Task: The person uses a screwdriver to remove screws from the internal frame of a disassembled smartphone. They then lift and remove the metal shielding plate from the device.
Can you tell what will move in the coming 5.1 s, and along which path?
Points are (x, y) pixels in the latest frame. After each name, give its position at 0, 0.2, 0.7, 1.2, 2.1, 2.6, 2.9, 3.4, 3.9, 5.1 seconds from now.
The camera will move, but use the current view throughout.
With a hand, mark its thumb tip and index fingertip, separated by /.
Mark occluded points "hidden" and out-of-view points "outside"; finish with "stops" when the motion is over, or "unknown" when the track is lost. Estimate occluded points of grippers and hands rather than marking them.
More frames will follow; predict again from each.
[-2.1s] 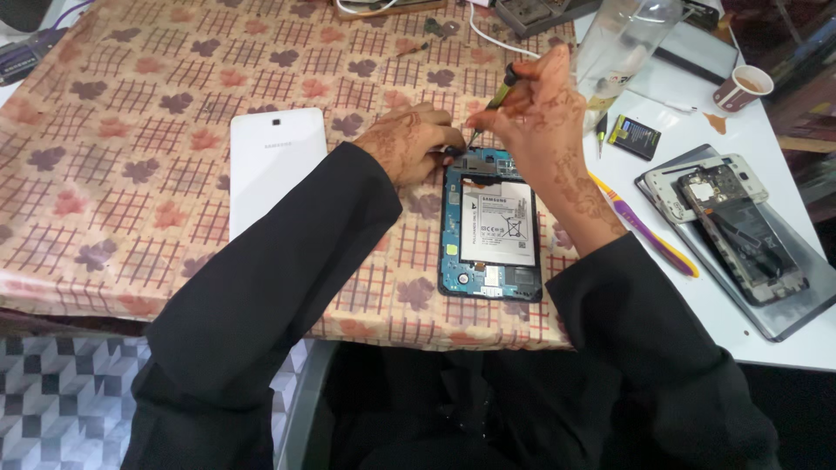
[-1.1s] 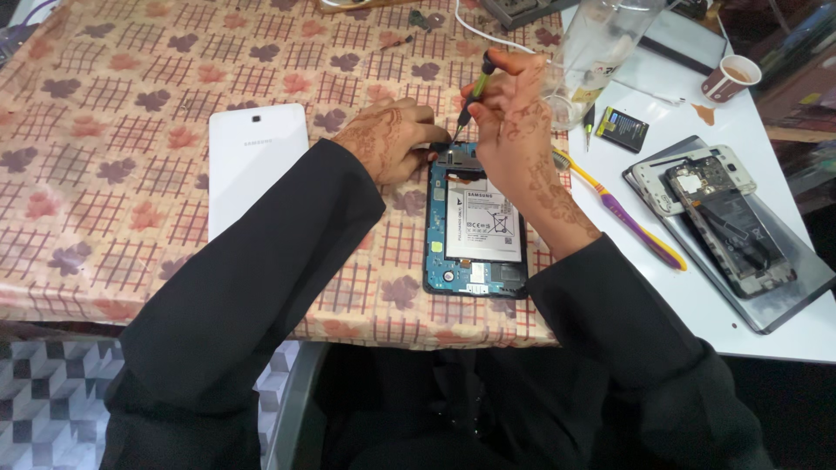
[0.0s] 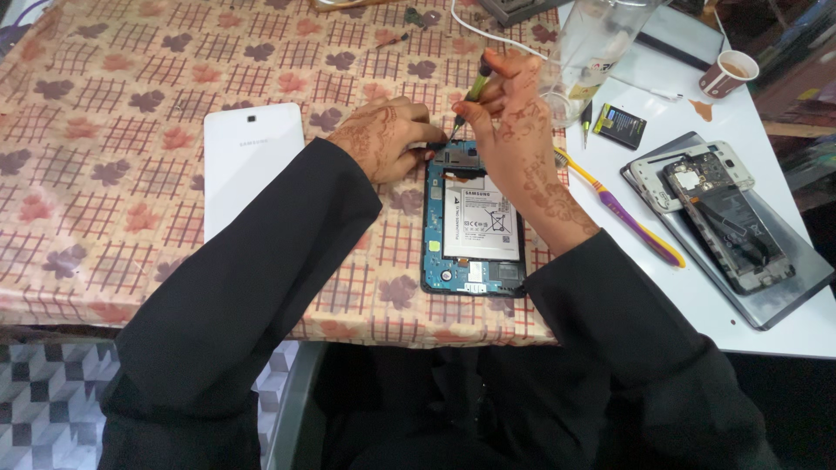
green and black precision screwdriver: (474, 93) (479, 93) (470, 88) (481, 85) (452, 117) (477, 105) (543, 111) (548, 180) (521, 211) (513, 215)
left hand: (423, 157)/(441, 138) (423, 158)/(441, 141) (424, 157)/(440, 143) (425, 159)/(443, 144) (378, 131)/(391, 118) (388, 140)/(397, 125) (418, 149)/(428, 140) (443, 216)/(461, 151) (438, 244)/(480, 153) (438, 244)/(476, 170)
right hand: (466, 106)/(494, 61) (472, 93)/(501, 62) (467, 110)/(490, 45) (461, 106)/(508, 45) (435, 134)/(480, 90) (460, 119)/(513, 73) (525, 124)/(583, 82) (540, 189)/(593, 148) (514, 226)/(545, 165) (508, 232)/(535, 169)

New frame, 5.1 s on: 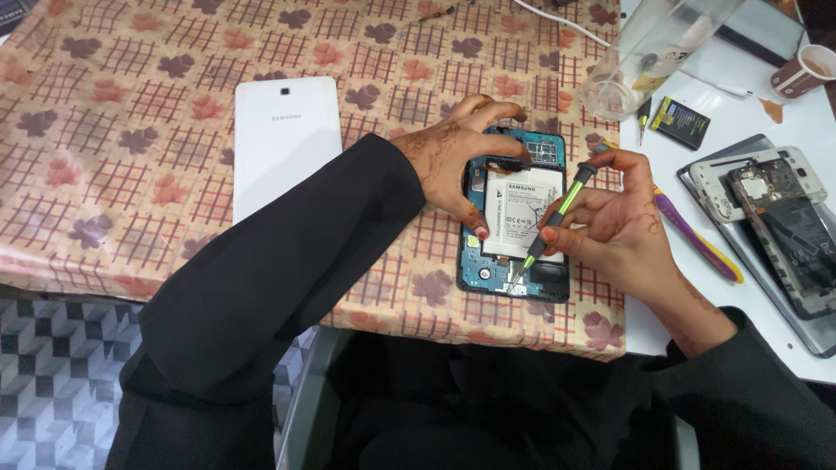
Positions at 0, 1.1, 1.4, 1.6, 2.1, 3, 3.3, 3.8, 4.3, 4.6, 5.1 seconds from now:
green and black precision screwdriver: (559, 214) (561, 215) (560, 216) (559, 217) (571, 235) (567, 278) (566, 291) (560, 289) (547, 286) (530, 301) (560, 295)
left hand: (472, 239)/(519, 161) (471, 237)/(519, 165) (470, 238)/(519, 165) (471, 238)/(520, 166) (471, 240)/(519, 166) (438, 132)/(431, 108) (428, 165)/(433, 143) (444, 140)/(445, 121) (428, 142)/(427, 123) (425, 145)/(424, 130) (442, 153)/(448, 136)
right hand: (551, 232)/(588, 165) (556, 230)/(595, 163) (554, 229)/(592, 162) (555, 230)/(593, 166) (557, 251)/(621, 192) (566, 298)/(620, 256) (557, 316)/(632, 276) (550, 323)/(623, 280) (532, 319)/(611, 277) (518, 315)/(559, 294) (557, 301)/(618, 274)

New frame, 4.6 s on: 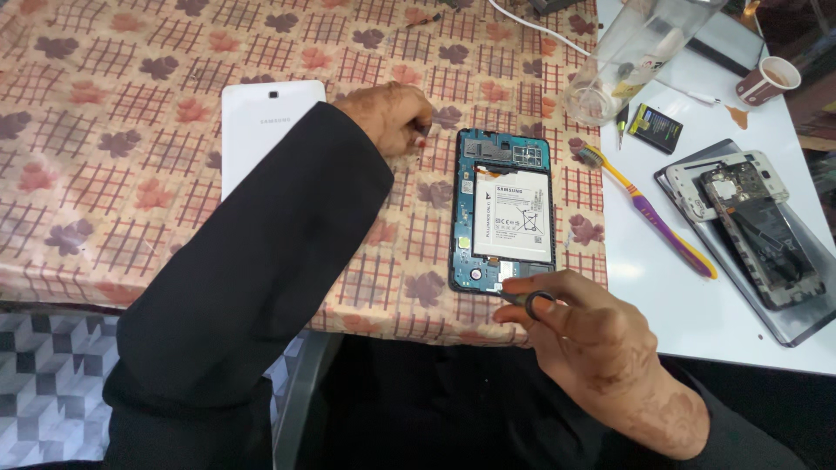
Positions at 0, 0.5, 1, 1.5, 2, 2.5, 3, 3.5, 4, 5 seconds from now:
green and black precision screwdriver: (525, 300) (554, 294) (573, 278) (557, 300) (595, 199) (590, 201) (591, 200) (594, 200) (603, 205) (579, 228)
left hand: (417, 149)/(417, 134) (435, 157)/(441, 141) (460, 162)/(463, 149) (496, 229)/(504, 225) (488, 228)/(508, 218) (487, 228)/(499, 224) (488, 228)/(500, 223) (491, 232)/(505, 224) (493, 235)/(505, 218) (496, 236)/(507, 217)
right hand: (513, 314)/(553, 293) (550, 300)/(610, 272) (561, 288)/(641, 273) (543, 306)/(614, 277) (592, 206)/(662, 178) (584, 208)/(650, 189) (588, 207)/(653, 188) (590, 205)/(655, 194) (600, 206)/(660, 184) (570, 230)/(610, 181)

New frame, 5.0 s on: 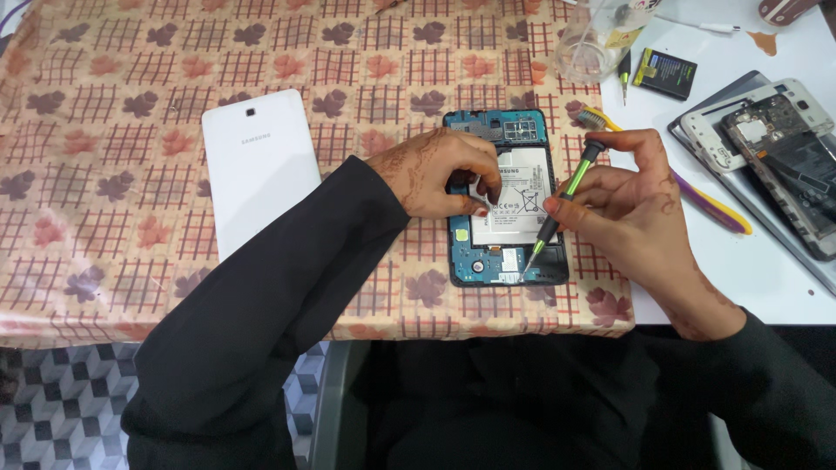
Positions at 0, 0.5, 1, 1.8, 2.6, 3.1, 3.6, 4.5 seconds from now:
green and black precision screwdriver: (566, 198) (565, 199) (576, 209) (567, 255) (537, 275) (553, 248) (544, 280) (533, 276)
left hand: (481, 221)/(490, 198) (481, 221)/(490, 199) (481, 221)/(491, 201) (483, 223)/(492, 205) (498, 290)/(497, 219) (498, 290)/(509, 221) (500, 291)/(501, 277) (503, 291)/(509, 275)
right hand: (556, 202)/(592, 142) (556, 203)/(594, 140) (560, 226)/(620, 156) (559, 282)/(548, 223) (537, 305)/(538, 272) (531, 286)/(598, 217) (526, 319)/(549, 280) (516, 300)/(559, 268)

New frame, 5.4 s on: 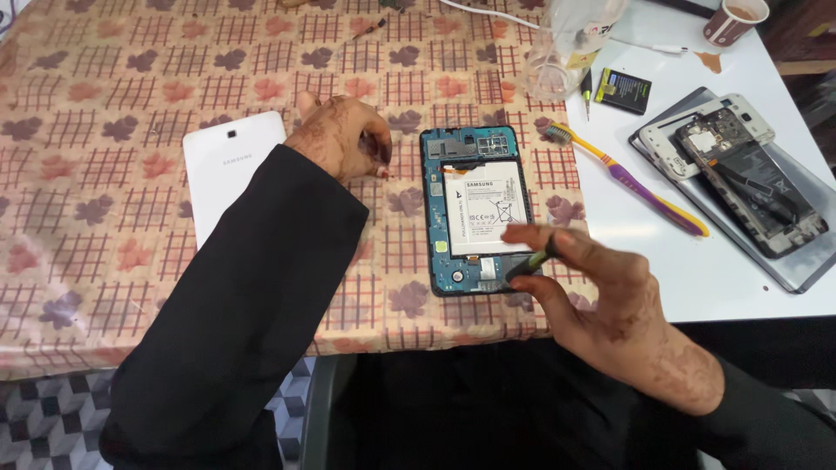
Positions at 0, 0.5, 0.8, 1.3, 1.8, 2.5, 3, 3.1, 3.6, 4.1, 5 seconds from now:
green and black precision screwdriver: (533, 261) (511, 294) (523, 289) (526, 265) (533, 268) (525, 262) (533, 119) (525, 100) (523, 107) (513, 119) (503, 128)
left hand: (381, 171)/(385, 155) (399, 161)/(401, 142) (401, 179)/(395, 158) (439, 188)/(432, 177) (480, 216)/(477, 197) (483, 210)/(479, 196) (462, 174)/(446, 155) (463, 175)/(448, 155) (447, 162)/(438, 143) (443, 180)/(431, 153) (443, 189)/(436, 167)
right hand: (530, 287)/(572, 244) (521, 317)/(512, 298) (508, 317)/(520, 256) (520, 293)/(539, 232) (523, 289)/(570, 245) (512, 284)/(554, 228) (522, 150)/(576, 65) (501, 120)/(555, 37) (499, 127)/(554, 62) (496, 125)/(539, 67) (486, 141)/(516, 78)

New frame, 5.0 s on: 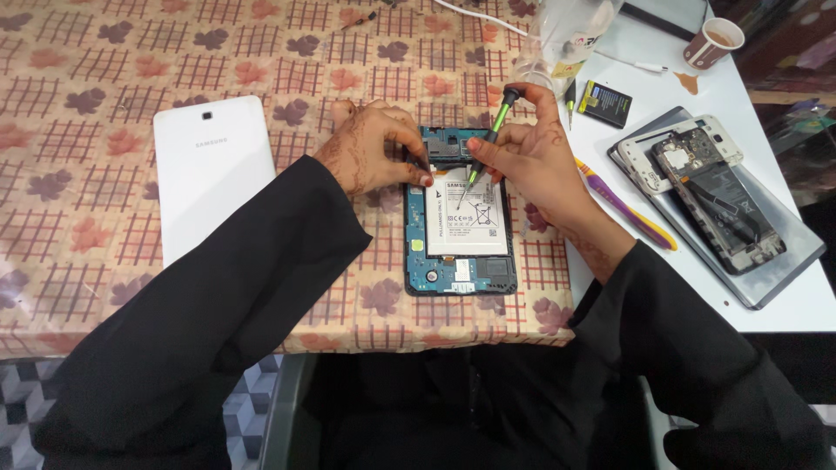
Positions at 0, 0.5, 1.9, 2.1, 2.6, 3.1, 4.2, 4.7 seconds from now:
green and black precision screwdriver: (491, 136) (497, 133) (495, 131) (496, 131) (496, 131) (497, 129) (522, 118) (526, 115)
left hand: (428, 191)/(422, 168) (442, 272)/(461, 135) (438, 267)/(458, 153) (438, 268)/(458, 154) (442, 266)/(455, 169) (438, 264)/(461, 210) (440, 253)/(446, 243) (430, 263)/(410, 220)
right hand: (473, 146)/(506, 88) (487, 131)/(512, 93) (485, 130)/(510, 92) (485, 131)/(510, 91) (484, 130)/(510, 90) (482, 133)/(508, 92) (515, 107)/(555, 74) (516, 106)/(562, 71)

